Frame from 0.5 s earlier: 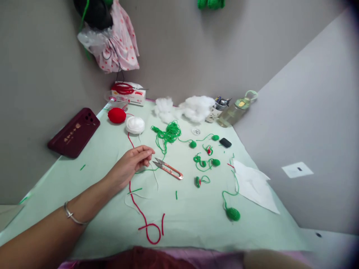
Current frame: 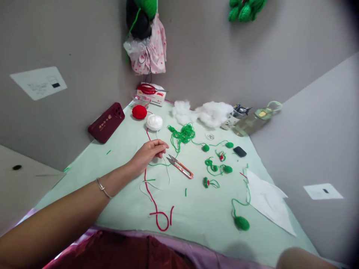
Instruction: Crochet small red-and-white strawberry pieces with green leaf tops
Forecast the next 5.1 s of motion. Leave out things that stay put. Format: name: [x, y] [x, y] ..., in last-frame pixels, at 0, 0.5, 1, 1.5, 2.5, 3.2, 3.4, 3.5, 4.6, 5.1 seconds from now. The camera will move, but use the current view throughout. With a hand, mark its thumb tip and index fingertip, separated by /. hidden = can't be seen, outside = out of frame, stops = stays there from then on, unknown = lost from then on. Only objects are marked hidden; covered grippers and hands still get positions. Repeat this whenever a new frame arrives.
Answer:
yellow-handled crochet hook: hidden [262, 178] [215, 167] [206, 167] [175, 151] [188, 148] [249, 147] [251, 146] [210, 141] [208, 142]
red yarn working end with crochet stitches: [160, 219] [160, 219] [170, 179] [179, 145] [151, 125] [156, 131] [167, 141] [170, 143] [194, 152] [194, 152]
left hand: [169, 146]/[168, 149] [161, 209]/[164, 196] [167, 176]/[163, 180] [176, 142]/[170, 146] [150, 119]/[151, 119] [157, 127]/[155, 130] [167, 138]/[163, 142] [170, 140]/[166, 145] [161, 134]/[159, 136] [116, 149]/[114, 151]

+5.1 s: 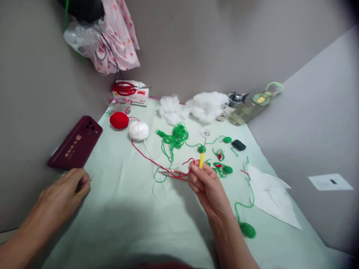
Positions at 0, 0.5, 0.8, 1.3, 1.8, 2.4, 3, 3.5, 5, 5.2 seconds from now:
yellow-handled crochet hook: [202, 160] [198, 164] [195, 167] [188, 168] [188, 171] [183, 168] [194, 160] [185, 168] [193, 168] [205, 161]
red yarn working end with crochet stitches: [187, 168] [184, 171] [182, 173] [178, 175] [178, 176] [171, 165] [174, 168] [173, 169] [179, 177] [177, 172]
left hand: [92, 181]/[89, 187] [261, 169]/[280, 173] [186, 139]/[183, 146] [179, 180]/[176, 183] [179, 171]/[181, 169] [170, 158]/[169, 164] [177, 170]/[176, 174] [175, 172]/[174, 169] [179, 181]/[175, 185] [177, 175]/[174, 180]
right hand: [190, 165]/[190, 169] [166, 180]/[173, 189] [185, 169]/[184, 176] [179, 170]/[180, 180] [178, 175]/[180, 184] [176, 166]/[174, 182] [182, 164]/[184, 168] [174, 172]/[172, 176] [176, 170]/[179, 175] [195, 160]/[187, 171]

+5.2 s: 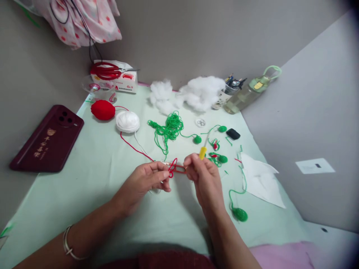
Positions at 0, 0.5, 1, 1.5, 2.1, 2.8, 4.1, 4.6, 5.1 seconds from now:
yellow-handled crochet hook: [203, 153] [212, 180] [193, 204] [186, 213] [206, 165] [206, 170] [225, 183] [215, 204] [226, 177]
red yarn working end with crochet stitches: [172, 167] [168, 164] [168, 167] [169, 165] [169, 176] [175, 179] [182, 174] [178, 172] [176, 173]
left hand: [172, 171]/[169, 175] [167, 164]/[162, 163] [169, 167]/[162, 166] [170, 169]/[163, 167] [171, 173]/[164, 170] [167, 169]/[163, 170] [183, 174]/[188, 164] [190, 181]/[173, 145] [180, 172]/[178, 152]
right hand: [192, 153]/[183, 165] [184, 174]/[181, 176] [177, 183]/[169, 175] [175, 186]/[164, 174] [188, 165]/[182, 174] [189, 167]/[179, 170] [200, 175]/[192, 176] [188, 182]/[180, 176] [203, 174]/[193, 176]

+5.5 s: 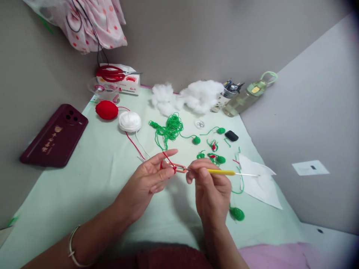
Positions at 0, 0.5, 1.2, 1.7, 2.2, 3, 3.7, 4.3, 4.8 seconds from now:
yellow-handled crochet hook: [220, 172] [218, 167] [219, 169] [226, 185] [191, 207] [213, 174] [194, 200] [185, 212] [210, 179]
red yarn working end with crochet stitches: [174, 169] [173, 170] [177, 173] [175, 171] [174, 169] [178, 173] [174, 169] [173, 171] [180, 175]
left hand: [180, 167]/[179, 152] [178, 171]/[180, 155] [179, 169]/[181, 159] [178, 169]/[182, 160] [182, 172]/[184, 161] [179, 171]/[182, 160] [181, 170]/[178, 152] [177, 169]/[177, 155] [180, 172]/[181, 160]
right hand: [197, 168]/[189, 169] [200, 164]/[193, 167] [202, 169]/[190, 171] [196, 176]/[186, 173] [180, 180]/[171, 173] [192, 170]/[184, 169] [181, 176]/[175, 171] [179, 186]/[168, 178] [186, 172]/[177, 170]

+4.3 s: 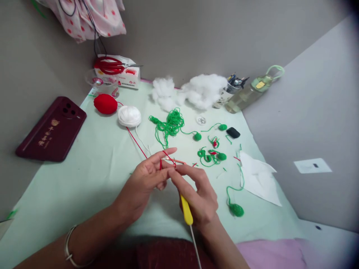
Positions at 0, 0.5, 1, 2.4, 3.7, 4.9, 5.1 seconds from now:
yellow-handled crochet hook: [186, 208] [212, 176] [219, 168] [220, 166] [219, 169] [215, 165] [210, 203]
red yarn working end with crochet stitches: [173, 167] [181, 171] [175, 165] [178, 170] [174, 166] [179, 168] [175, 168]
right hand: [179, 182]/[169, 174] [187, 168]/[179, 166] [203, 163]/[196, 164] [201, 166]/[191, 165] [201, 165]/[193, 164] [196, 165]/[188, 164] [184, 178]/[174, 170]

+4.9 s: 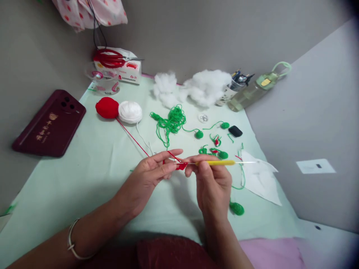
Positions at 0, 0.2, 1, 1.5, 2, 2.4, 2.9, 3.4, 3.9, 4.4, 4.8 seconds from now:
yellow-handled crochet hook: [219, 163] [213, 203] [198, 195] [221, 163] [198, 197] [200, 189] [216, 189] [214, 169] [224, 165] [221, 161] [213, 164]
left hand: [180, 160]/[183, 151] [179, 160]/[176, 144] [183, 163]/[182, 148] [181, 163]/[182, 151] [181, 161]/[185, 152] [184, 162]/[178, 143] [181, 160]/[178, 146] [184, 165]/[185, 153] [180, 159]/[181, 150] [179, 159]/[179, 145] [185, 162]/[185, 149]
right hand: [199, 163]/[190, 161] [186, 176]/[176, 168] [182, 172]/[175, 165] [203, 162]/[196, 161] [183, 174]/[176, 166] [184, 168]/[178, 162] [190, 173]/[180, 168] [193, 163]/[186, 162] [205, 161]/[196, 161] [204, 160]/[196, 160] [194, 162]/[188, 159]

